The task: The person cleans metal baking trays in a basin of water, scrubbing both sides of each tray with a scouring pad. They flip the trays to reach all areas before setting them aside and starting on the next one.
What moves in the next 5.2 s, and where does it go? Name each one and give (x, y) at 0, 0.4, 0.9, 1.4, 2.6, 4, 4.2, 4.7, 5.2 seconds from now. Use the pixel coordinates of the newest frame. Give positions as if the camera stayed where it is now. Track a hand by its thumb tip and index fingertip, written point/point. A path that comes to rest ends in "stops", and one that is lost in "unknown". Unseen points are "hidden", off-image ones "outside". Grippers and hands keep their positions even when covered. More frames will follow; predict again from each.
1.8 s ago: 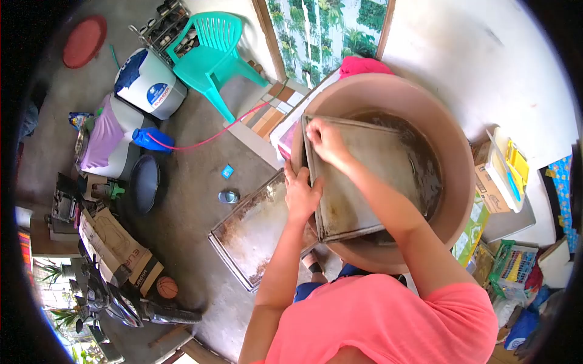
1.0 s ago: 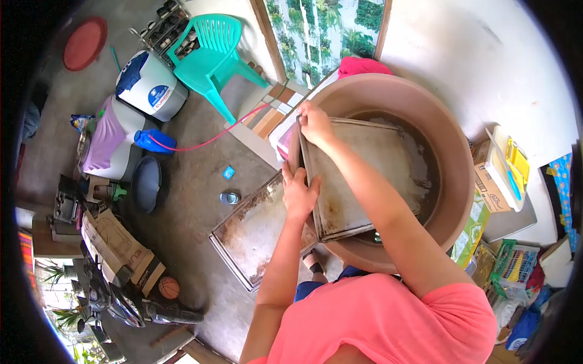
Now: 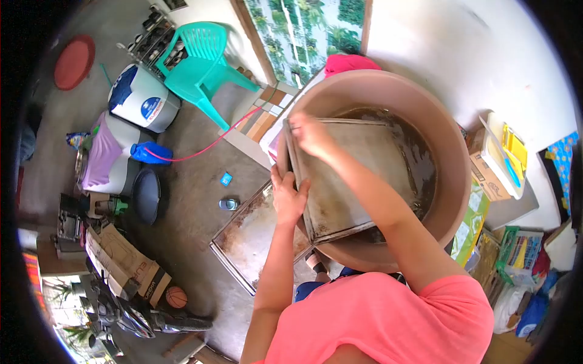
dark scouring pad: hidden (390, 122) hidden hidden hidden (315, 234) (317, 232) (317, 237) (345, 239)
right hand: (302, 132)/(296, 120) (391, 127)/(393, 122) (281, 130)/(279, 124) (299, 128)/(298, 130) (288, 138)/(285, 136) (320, 236)/(316, 228) (321, 235)/(319, 225) (319, 234)/(319, 230) (348, 237)/(347, 236)

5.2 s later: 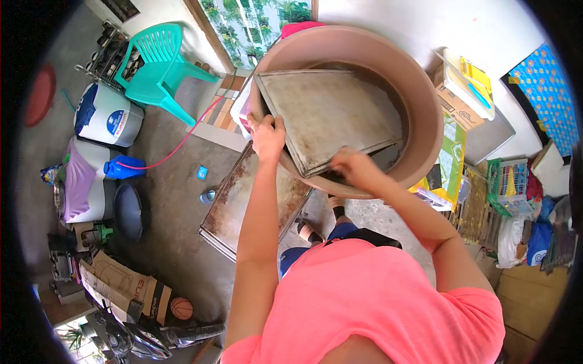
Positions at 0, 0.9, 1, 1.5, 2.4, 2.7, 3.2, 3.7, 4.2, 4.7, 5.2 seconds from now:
dark scouring pad: (334, 170) (330, 164) (356, 152) (378, 142) (312, 144) (344, 107) (308, 81) (373, 104) (323, 141) (312, 152) (296, 126)
right hand: (337, 167)/(335, 166) (339, 163)/(335, 161) (356, 154)/(356, 150) (380, 142)/(379, 141) (318, 148)/(313, 139) (349, 113)/(343, 102) (304, 82)/(311, 71) (371, 100)/(379, 99) (326, 149)/(321, 142) (311, 151)/(309, 151) (298, 128)/(296, 129)

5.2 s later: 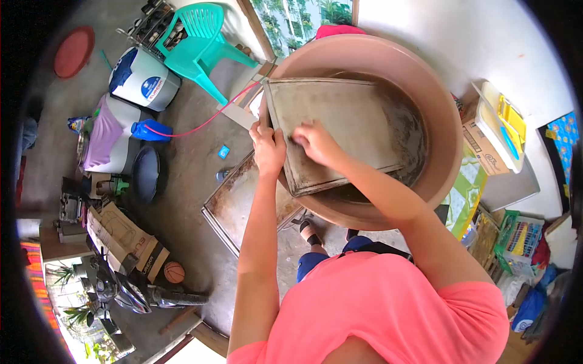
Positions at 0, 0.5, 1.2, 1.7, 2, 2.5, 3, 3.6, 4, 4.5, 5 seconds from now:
metal baking tray: (337, 132) (337, 131) (334, 130) (335, 128) (329, 131) (324, 130) (335, 130) (343, 134) (344, 135) (337, 133) (335, 133)
dark scouring pad: (297, 138) (298, 161) (288, 109) (288, 186) (368, 123) (343, 91) (290, 178) (318, 181) (310, 184) (300, 187) (290, 190)
right hand: (298, 141)/(296, 142) (304, 161)/(300, 161) (291, 118)/(288, 117) (285, 184)/(278, 181) (365, 124)/(365, 122) (339, 90)/(340, 88) (295, 181)/(288, 174) (319, 188)/(316, 178) (297, 202)/(297, 194) (290, 162)/(290, 158) (292, 192)/(291, 188)

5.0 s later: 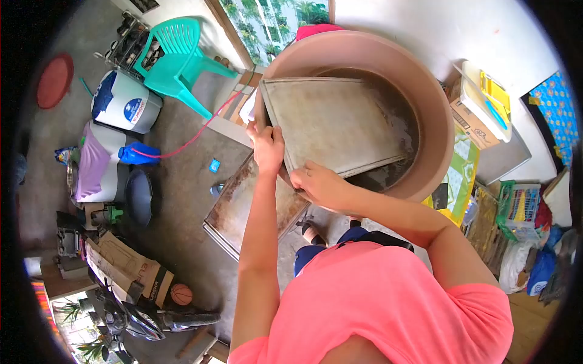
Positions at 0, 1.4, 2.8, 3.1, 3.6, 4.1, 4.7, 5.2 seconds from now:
metal baking tray: (332, 127) (334, 128) (334, 125) (333, 125) (324, 124) (337, 127) (356, 118) (327, 86)
dark scouring pad: (299, 187) (296, 182) (340, 148) (327, 138) (354, 78) (396, 135) (409, 125) hidden
left hand: (278, 128)/(275, 132) (278, 127)/(276, 131) (278, 126)/(275, 133) (275, 127)/(273, 132) (275, 127)/(273, 135) (277, 127)/(274, 129) (317, 98)/(313, 96) (229, 128)/(214, 129)
right hand: (301, 190)/(300, 185) (310, 182)/(304, 178) (351, 164)/(339, 149) (323, 156)/(328, 135) (352, 85)/(352, 75) (396, 134)/(400, 133) (410, 129)/(412, 119) (399, 104)/(397, 92)

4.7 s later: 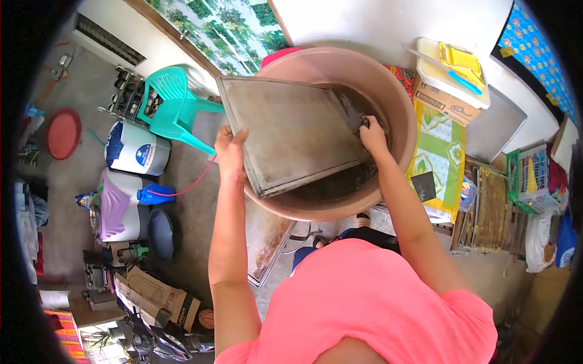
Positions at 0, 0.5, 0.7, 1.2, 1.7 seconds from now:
metal baking tray: (296, 134) (234, 123) (232, 140) (221, 157) (213, 170)
left hand: (246, 130)/(244, 129) (172, 170)/(165, 173) (169, 194)/(165, 195) (174, 216)/(179, 219) (173, 229)/(182, 229)
right hand: (364, 127)/(367, 117) (345, 108)/(343, 96) (321, 108)/(319, 106) (304, 117)/(304, 119) (293, 122)/(295, 122)

